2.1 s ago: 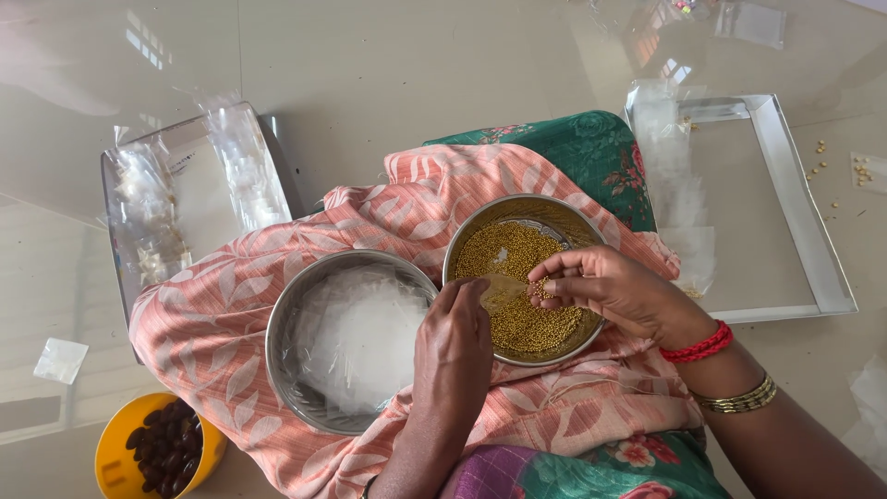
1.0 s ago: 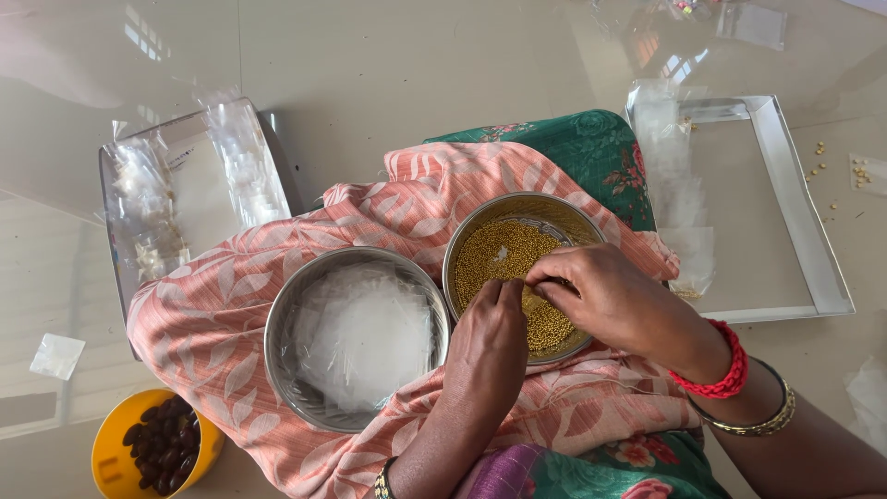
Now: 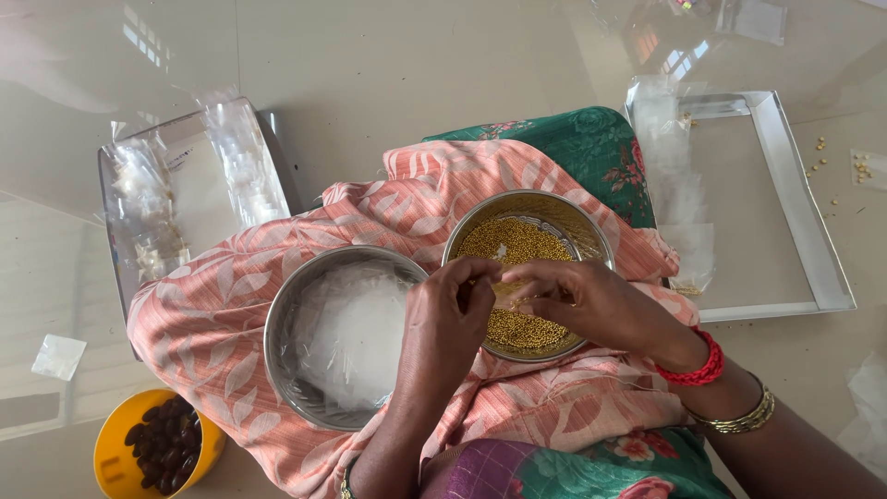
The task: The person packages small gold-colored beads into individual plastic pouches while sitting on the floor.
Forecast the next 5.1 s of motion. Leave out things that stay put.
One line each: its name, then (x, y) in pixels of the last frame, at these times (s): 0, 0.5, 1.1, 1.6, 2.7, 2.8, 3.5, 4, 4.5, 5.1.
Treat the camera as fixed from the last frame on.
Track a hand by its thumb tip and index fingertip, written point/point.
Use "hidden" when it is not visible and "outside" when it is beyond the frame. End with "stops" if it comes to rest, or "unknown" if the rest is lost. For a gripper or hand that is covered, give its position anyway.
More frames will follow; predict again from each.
small clear plastic pouch: (507, 291) (522, 267) (524, 267) (539, 295) (685, 273) (682, 276) (690, 286) stops
small clear plastic pouch: hidden hidden hidden hidden hidden hidden (368, 325) (381, 317) (484, 296) (495, 300)
pinch of gold beads: (524, 296) (526, 293) (523, 292) hidden (681, 289) (677, 292) (680, 296) stops
left hand: (486, 283)/(493, 269) (509, 303)/(503, 302) (503, 294)/(504, 292) (510, 306)/(513, 302) (375, 309)/(377, 299) (364, 316)/(364, 304) (371, 339)/(353, 307) (380, 317)/(372, 298) (457, 306)/(457, 284) (479, 322)/(459, 292)
right hand: (525, 310)/(505, 280) (539, 292)/(525, 283) (538, 297)/(520, 287) (538, 282)/(526, 276) (702, 286)/(697, 285) (695, 289)/(689, 286) (682, 234)/(685, 224) (532, 304)/(516, 275) (512, 309)/(507, 295) (511, 299)/(511, 268)

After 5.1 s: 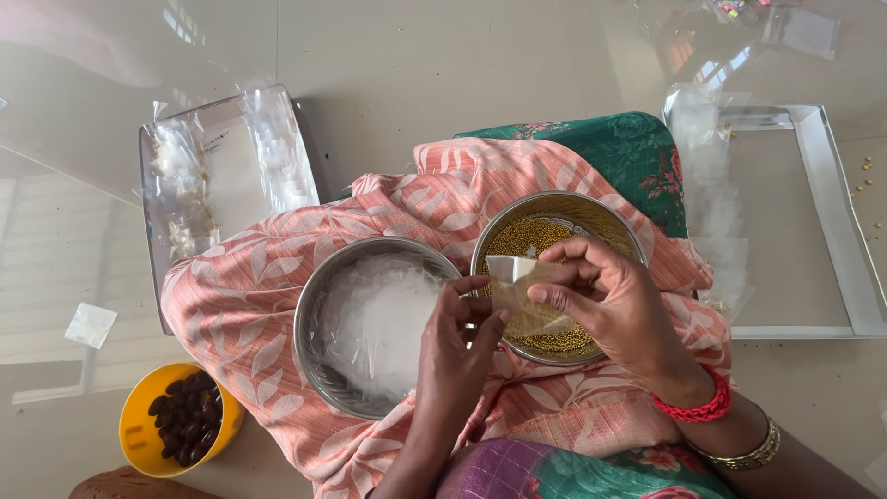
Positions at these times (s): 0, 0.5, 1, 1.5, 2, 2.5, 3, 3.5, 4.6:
small clear plastic pouch: (524, 292) (525, 304) (515, 313) (509, 309) (513, 315) (518, 308) (515, 301) (517, 298) (549, 300)
pinch of gold beads: hidden hidden hidden hidden hidden hidden hidden (549, 313) (561, 297)
left hand: (507, 314)/(488, 283) (527, 313)/(527, 287) (511, 318)/(513, 303) (496, 305)/(499, 300) (498, 312)/(507, 307) (511, 303)/(514, 295) (489, 307)/(499, 285) (492, 306)/(499, 281) (527, 314)/(537, 294)
right hand: (541, 292)/(542, 262) (529, 321)/(531, 281) (522, 339)/(515, 289) (537, 345)/(518, 307) (537, 347)/(518, 317) (542, 341)/(523, 307) (572, 322)/(568, 284) (559, 331)/(548, 306) (579, 295)/(554, 290)

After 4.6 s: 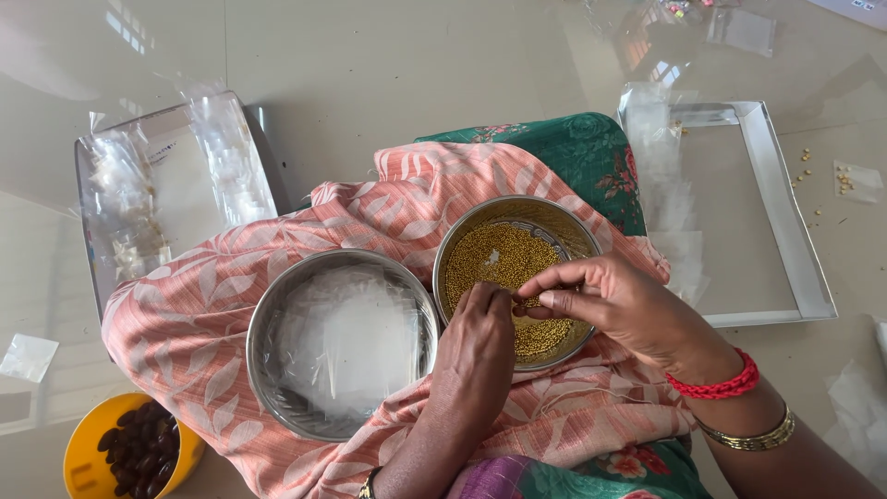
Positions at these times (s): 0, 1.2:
left hand: (495, 322)/(505, 301) (478, 298)/(490, 281)
right hand: (545, 301)/(521, 297) (563, 290)/(544, 274)

